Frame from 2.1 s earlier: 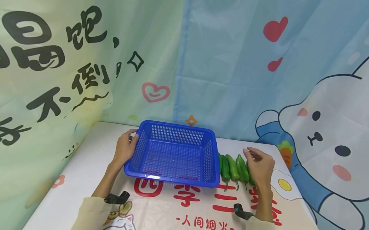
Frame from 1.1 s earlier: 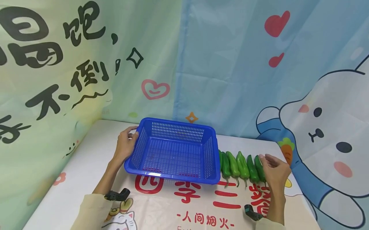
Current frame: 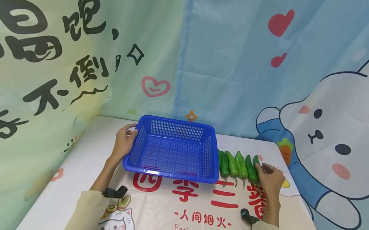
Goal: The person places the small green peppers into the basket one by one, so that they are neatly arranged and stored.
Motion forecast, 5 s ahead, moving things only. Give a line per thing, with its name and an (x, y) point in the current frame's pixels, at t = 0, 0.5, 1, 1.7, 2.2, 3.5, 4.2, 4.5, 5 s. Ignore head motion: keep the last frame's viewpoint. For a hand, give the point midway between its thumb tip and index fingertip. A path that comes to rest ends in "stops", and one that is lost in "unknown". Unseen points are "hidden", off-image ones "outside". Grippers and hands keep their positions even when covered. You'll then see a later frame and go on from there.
small green pepper: (257, 165) (258, 167) (258, 167) (259, 166) (261, 164) (246, 153) (236, 150) (234, 147) (229, 145)
right hand: (263, 162) (262, 163) (262, 164) (265, 162) (267, 159) (254, 150) (245, 146) (243, 144) (239, 141)

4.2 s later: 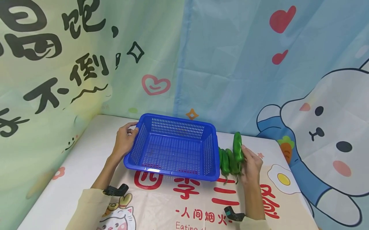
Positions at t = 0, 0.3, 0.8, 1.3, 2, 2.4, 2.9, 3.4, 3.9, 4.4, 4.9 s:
small green pepper: (238, 148) (236, 145) (231, 143) (222, 141) (205, 141) (198, 142) (189, 143) (183, 143) (176, 143) (169, 143) (162, 143)
right hand: (246, 144) (244, 142) (240, 139) (231, 138) (213, 137) (207, 138) (197, 138) (191, 139) (184, 139) (177, 139) (170, 139)

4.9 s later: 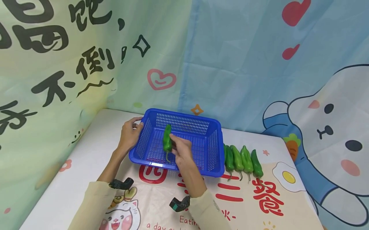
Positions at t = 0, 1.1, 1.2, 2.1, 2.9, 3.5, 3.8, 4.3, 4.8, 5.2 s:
small green pepper: (167, 139) (154, 141) (153, 140) (149, 141) (149, 144) stops
right hand: (174, 135) (161, 136) (160, 136) (158, 136) (161, 139) (168, 139) (167, 141) (172, 138) (179, 138) (189, 136)

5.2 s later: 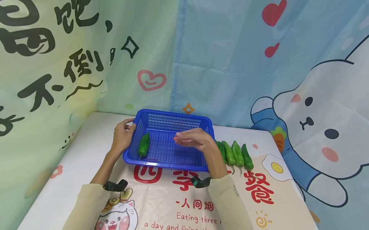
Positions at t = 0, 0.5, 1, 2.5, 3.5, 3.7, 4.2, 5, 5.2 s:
right hand: (181, 134) (195, 131) (208, 130) (248, 140) (255, 154) stops

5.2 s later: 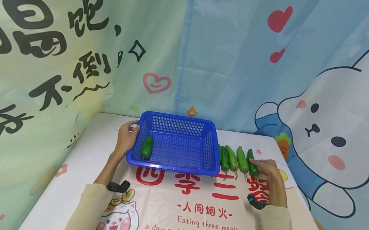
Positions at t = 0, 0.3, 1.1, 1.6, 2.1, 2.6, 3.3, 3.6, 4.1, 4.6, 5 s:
small dark green pepper: (253, 163) (254, 163) (255, 157) (248, 150) (244, 148) (238, 146) (229, 144) (224, 143) (216, 142) (211, 141) (207, 140)
right hand: (256, 159) (260, 159) (259, 152) (256, 146) (253, 145) (251, 144) (233, 140) (228, 140) (220, 138) (216, 137) (211, 137)

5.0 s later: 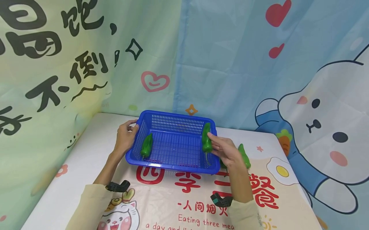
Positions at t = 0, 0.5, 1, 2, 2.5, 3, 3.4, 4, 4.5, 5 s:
small dark green pepper: (206, 138) (200, 137) (193, 136) (186, 138) (182, 138) (178, 139) (175, 140) (169, 141) (165, 141) (161, 142)
right hand: (211, 135) (205, 133) (199, 133) (192, 135) (187, 135) (183, 136) (180, 136) (175, 137) (171, 138) (167, 138)

